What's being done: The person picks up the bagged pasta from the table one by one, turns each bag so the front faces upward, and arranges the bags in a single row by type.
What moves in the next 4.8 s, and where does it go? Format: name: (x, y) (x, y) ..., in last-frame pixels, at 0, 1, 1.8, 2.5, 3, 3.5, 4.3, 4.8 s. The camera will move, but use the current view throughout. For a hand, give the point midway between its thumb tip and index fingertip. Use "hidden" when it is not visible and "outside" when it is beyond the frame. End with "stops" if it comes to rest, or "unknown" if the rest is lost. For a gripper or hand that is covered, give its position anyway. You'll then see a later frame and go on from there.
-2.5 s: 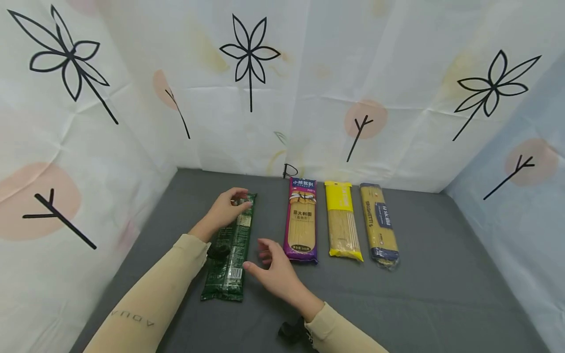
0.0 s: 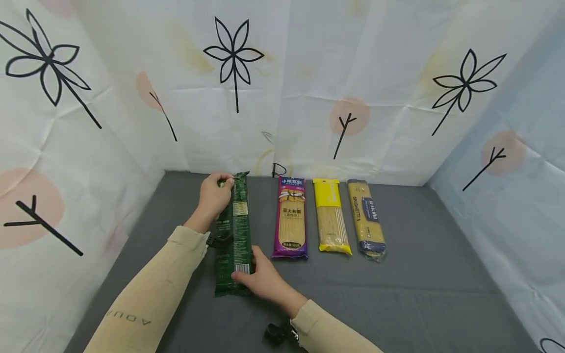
green spaghetti bag: (234, 231) (248, 213) (255, 208) (252, 201) (252, 205) (253, 207) (253, 223) (252, 217)
left hand: (231, 179) (224, 170) (229, 172) (237, 181) (240, 182) (243, 185) (244, 202) (247, 205)
right hand: (235, 261) (254, 244) (270, 235) (270, 237) (266, 242) (274, 236) (259, 246) (255, 237)

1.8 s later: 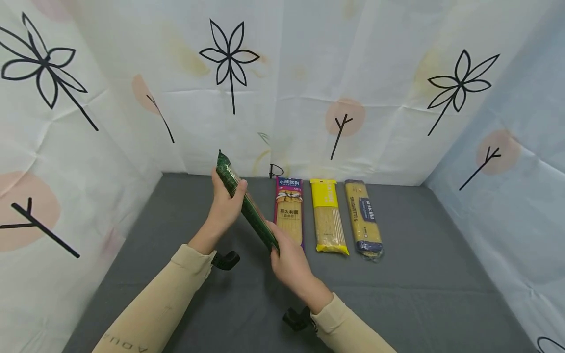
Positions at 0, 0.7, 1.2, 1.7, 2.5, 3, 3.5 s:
green spaghetti bag: (250, 209) (248, 202) (249, 206) (249, 208) (249, 224) (247, 218) (247, 216)
left hand: (225, 173) (233, 182) (236, 183) (240, 186) (241, 203) (244, 206) (235, 218)
right hand: (267, 236) (267, 237) (263, 242) (271, 237) (256, 247) (252, 238) (249, 239)

